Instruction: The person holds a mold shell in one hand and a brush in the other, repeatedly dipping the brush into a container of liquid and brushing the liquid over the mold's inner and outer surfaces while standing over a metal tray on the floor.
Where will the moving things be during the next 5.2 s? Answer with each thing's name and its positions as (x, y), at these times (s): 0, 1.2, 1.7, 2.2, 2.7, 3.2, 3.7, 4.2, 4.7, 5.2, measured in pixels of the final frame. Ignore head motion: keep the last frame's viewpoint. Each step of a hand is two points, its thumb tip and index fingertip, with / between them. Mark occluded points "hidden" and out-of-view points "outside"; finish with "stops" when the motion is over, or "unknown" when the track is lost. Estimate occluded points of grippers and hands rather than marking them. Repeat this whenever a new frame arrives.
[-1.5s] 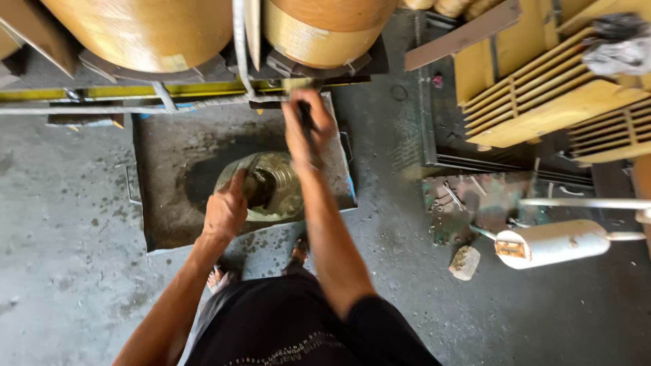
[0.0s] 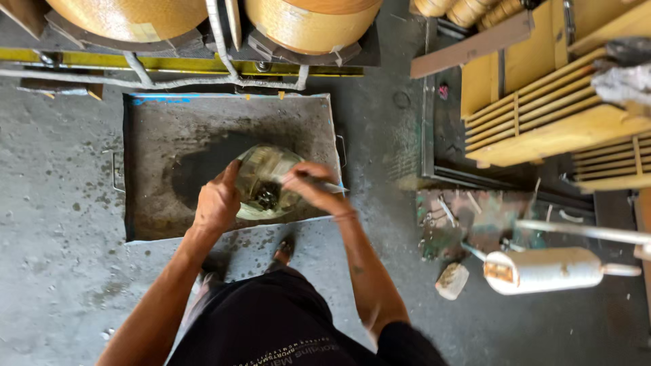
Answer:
cut-open clear plastic jug: (267, 183) (249, 197) (236, 202) (224, 202) (230, 189) (278, 181) (270, 158) (246, 174) (208, 190) (191, 184)
black-handled paintbrush: (305, 179) (359, 99) (336, 94) (348, 92) (335, 135) (284, 180) (313, 79) (297, 89) (298, 85) (228, 188)
left hand: (231, 187)/(237, 161) (212, 216)/(209, 188) (199, 224)/(195, 196) (188, 223)/(183, 194) (200, 212)/(190, 181) (260, 189)/(261, 158) (252, 163)/(251, 136) (219, 195)/(209, 165) (182, 213)/(171, 181) (180, 199)/(167, 168)
right hand: (290, 184)/(290, 181) (361, 83)/(350, 90) (338, 83)/(338, 92) (357, 85)/(349, 92) (342, 127)/(337, 139) (262, 190)/(272, 189) (320, 62)/(312, 74) (299, 94)/(294, 103) (293, 78)/(291, 91) (213, 197)/(216, 193)

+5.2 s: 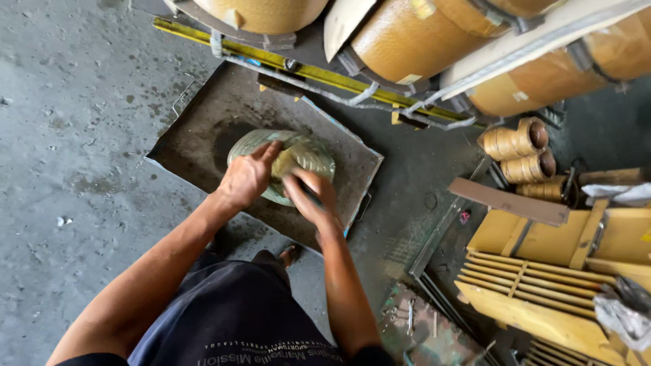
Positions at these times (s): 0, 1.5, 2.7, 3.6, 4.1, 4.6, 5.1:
cut-open clear plastic jug: (282, 163) (238, 154) (356, 191) (319, 202) (301, 203) (265, 212) (266, 214)
black-handled paintbrush: (303, 185) (306, 170) (473, 175) (476, 150) (454, 140) (461, 132) (435, 115)
left hand: (264, 168)/(276, 139) (222, 154)/(232, 124) (322, 187)/(344, 165) (285, 211)/(295, 183) (266, 216)/(271, 188) (229, 228)/(230, 205) (233, 230)/(232, 207)
right hand: (288, 184)/(290, 181) (306, 168)/(301, 178) (461, 167)/(466, 178) (473, 134)/(477, 143) (442, 134)/(450, 139) (453, 123)/(460, 125) (443, 96)/(435, 102)

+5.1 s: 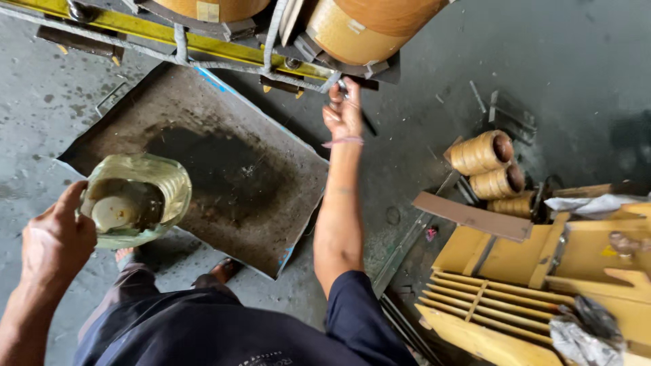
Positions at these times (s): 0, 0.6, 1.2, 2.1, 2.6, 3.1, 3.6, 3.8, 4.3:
cut-open clear plastic jug: (135, 200) (119, 202) (134, 194) (87, 168) (27, 177) outside outside outside outside
black-handled paintbrush: (350, 102) (365, 98) (325, 98) (371, 144) (302, 111) (242, 100) (188, 108) (80, 191) outside
left hand: (82, 215)/(82, 188) (66, 228)/(61, 197) (82, 212)/(80, 179) (30, 176)/(36, 145) outside outside outside outside outside
right hand: (355, 80)/(348, 87) (360, 82)/(366, 87) (313, 84)/(322, 95) (367, 133)/(366, 134) (273, 82)/(281, 87) (230, 72)/(240, 87) (185, 93)/(185, 99) (88, 168)/(88, 176) outside

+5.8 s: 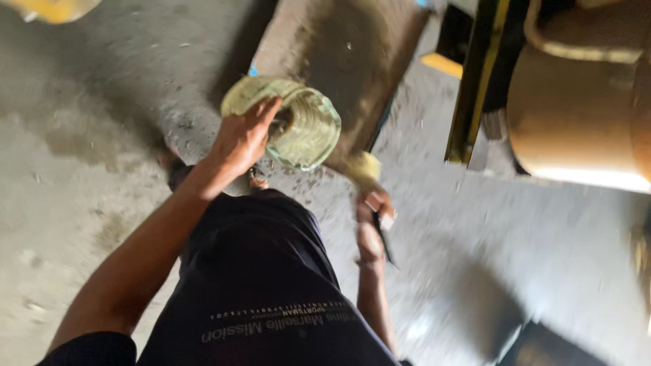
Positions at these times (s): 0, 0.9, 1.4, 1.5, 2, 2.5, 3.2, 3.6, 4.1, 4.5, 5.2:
cut-open clear plastic jug: (285, 122) (287, 106) (343, 60) (344, 47) outside outside (364, 3) outside outside outside outside
black-handled paintbrush: (373, 206) (286, 120) (403, 180) (400, 164) (399, 174) (414, 176) (330, 35) (411, 81) (424, 24) (402, 88) (361, 196)
left hand: (264, 128)/(278, 97) (276, 84)/(307, 83) (325, 20)/(356, 17) (330, 8)/(358, 7) outside outside outside outside outside outside outside
right hand: (363, 200)/(368, 193) (272, 98)/(280, 108) (416, 160)/(406, 168) (417, 168)/(405, 172) (429, 158)/(421, 164) (446, 148)/(443, 153) (353, 13)/(370, 23) (426, 78)/(419, 92) (461, 24)/(459, 31) (428, 80)/(420, 85) (394, 191)/(379, 197)

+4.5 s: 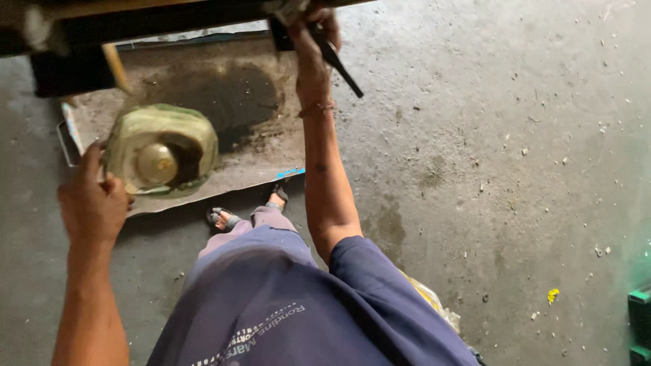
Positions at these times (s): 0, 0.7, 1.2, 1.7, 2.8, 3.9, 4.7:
cut-open clear plastic jug: (161, 150) (166, 149) (188, 134) (220, 119) (124, 153) (94, 149) (52, 179)
black-handled paintbrush: (323, 46) (418, 30) (360, 23) (239, 124) (233, 9) (145, 148) (158, 83)
left hand: (111, 173)/(104, 143) (121, 178)/(111, 150) (143, 159)/(133, 130) (198, 139)/(192, 102) (82, 177)/(61, 148) (77, 169)/(67, 132) outside
right hand: (299, 24)/(311, 30) (401, 0)/(410, 12) outside/(347, 6) (234, 142)/(226, 123) outside (129, 163)/(139, 143) (134, 43)/(141, 50)

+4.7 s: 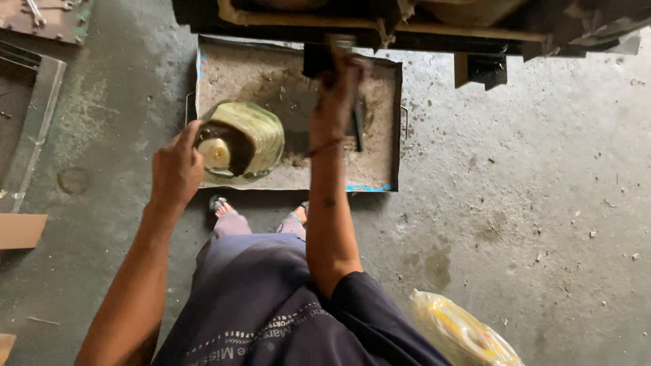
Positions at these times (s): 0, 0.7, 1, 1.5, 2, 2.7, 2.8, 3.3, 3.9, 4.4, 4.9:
cut-open clear plastic jug: (238, 142) (172, 129) (177, 127) (169, 114) (184, 103) (211, 116) (199, 115) (148, 127) (123, 120) (107, 117) (147, 115)
black-handled paintbrush: (350, 89) (288, 96) (283, 88) (283, 73) (224, 122) (336, 54) (355, 57) (331, 46) (332, 44) (342, 36) (186, 127)
left hand: (193, 148)/(200, 119) (122, 134)/(128, 103) (127, 130)/(134, 99) (119, 121)/(120, 87) (162, 115)/(170, 84) (171, 118)/(176, 86) (152, 118)/(154, 84) (101, 132)/(101, 101) (72, 125)/(71, 90) (48, 125)/(42, 87) (103, 117)/(105, 81)
right hand: (350, 56)/(349, 62) (273, 49)/(279, 61) (266, 44)/(268, 57) (259, 30)/(268, 38) (215, 135)/(219, 120) (332, 27)/(339, 30) (337, 23)/(342, 28) (319, 2)/(322, 12) outside outside (177, 139)/(179, 117)

